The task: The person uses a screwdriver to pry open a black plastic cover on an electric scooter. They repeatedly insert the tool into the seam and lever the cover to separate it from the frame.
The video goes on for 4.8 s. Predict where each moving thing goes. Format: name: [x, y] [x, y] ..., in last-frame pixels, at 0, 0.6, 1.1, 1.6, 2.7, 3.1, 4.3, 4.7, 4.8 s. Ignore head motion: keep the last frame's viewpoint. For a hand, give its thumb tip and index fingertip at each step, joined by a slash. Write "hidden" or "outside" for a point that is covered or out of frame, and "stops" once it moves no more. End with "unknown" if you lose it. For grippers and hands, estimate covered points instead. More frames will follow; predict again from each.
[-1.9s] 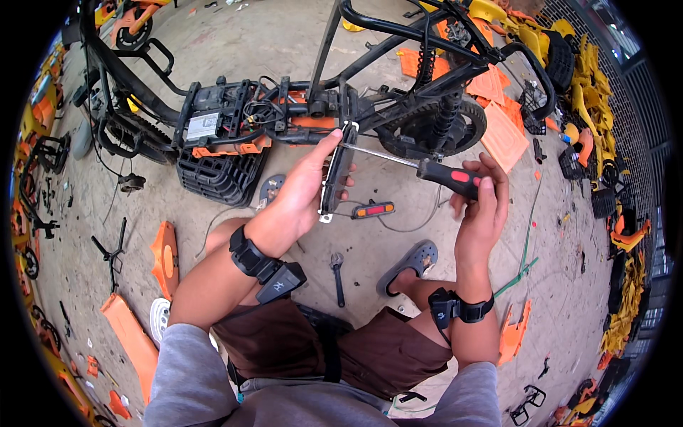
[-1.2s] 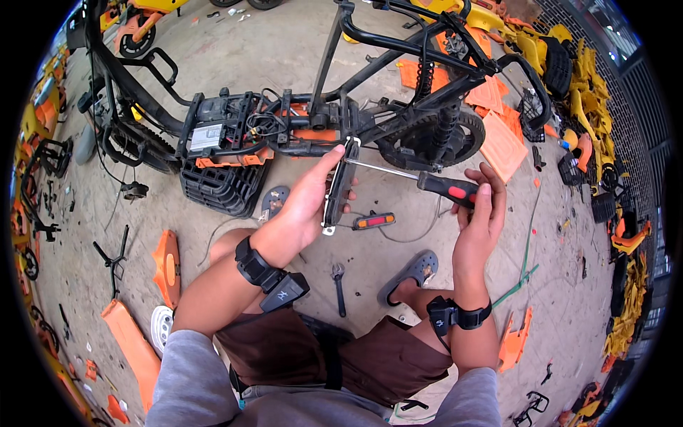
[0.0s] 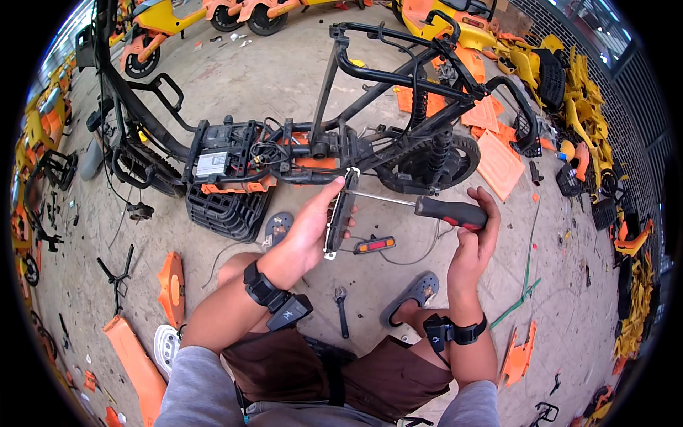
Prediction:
black and red screwdriver: [427, 207] [421, 210] [430, 211] [435, 235] [406, 239] [407, 238] [377, 281] [368, 287] [378, 286]
black plastic cover with metal bracket: [341, 212] [336, 209] [340, 212] [351, 218] [367, 230] [367, 231] [357, 223] [345, 223] [352, 220]
left hand: [340, 179]/[350, 196] [332, 174]/[346, 192] [334, 175]/[352, 195] [351, 185]/[363, 201] [381, 208]/[379, 215] [383, 209]/[378, 215] [370, 192]/[369, 205] [353, 190]/[354, 205] [361, 185]/[364, 201]
right hand: [474, 216]/[482, 188] [462, 218]/[475, 192] [478, 221]/[491, 197] [436, 217]/[453, 199] [383, 233]/[392, 226] [383, 233]/[392, 224] [367, 281]/[371, 282] [358, 287]/[362, 289] [371, 283]/[374, 285]

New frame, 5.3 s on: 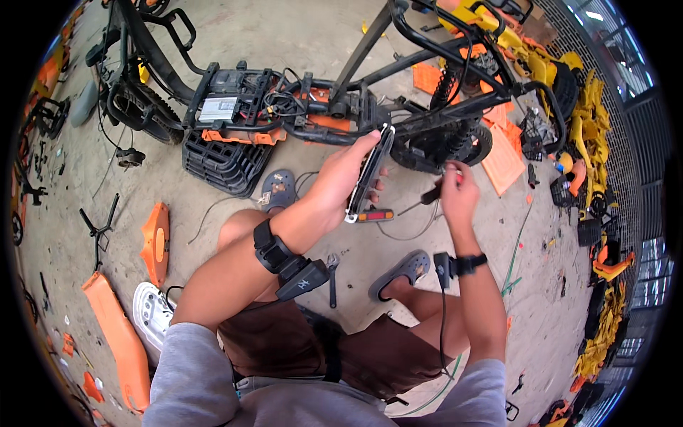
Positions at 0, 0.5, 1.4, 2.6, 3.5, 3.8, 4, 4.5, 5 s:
black and red screwdriver: [428, 197] [466, 223] [444, 208] stops
left hand: [375, 134]/[386, 157] [367, 134]/[386, 159] [363, 134]/[378, 161] [357, 137]/[369, 162] stops
right hand: [451, 166]/[449, 164] [535, 204]/[510, 203] [510, 201]/[496, 204] [483, 215]/[494, 198] [480, 214]/[491, 192] [487, 213]/[497, 193] [487, 212]/[493, 193] [492, 211]/[497, 195] [486, 208]/[489, 201]

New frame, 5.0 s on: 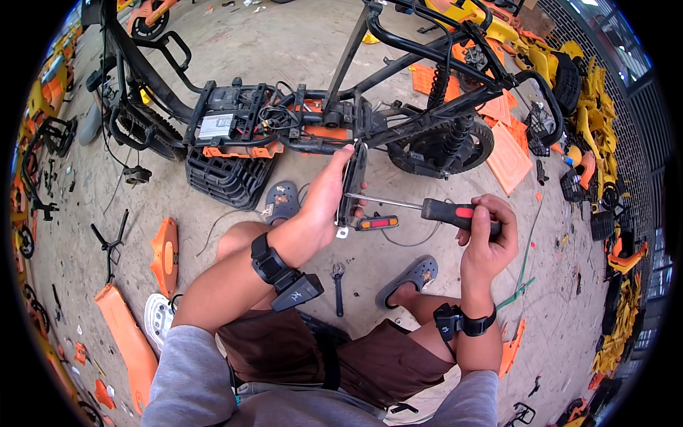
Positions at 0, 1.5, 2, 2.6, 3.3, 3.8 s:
right hand: [479, 209]/[482, 201] [472, 216]/[486, 187] [474, 219]/[491, 187] [478, 220]/[500, 186] [485, 213]/[504, 178] [482, 215]/[507, 178]

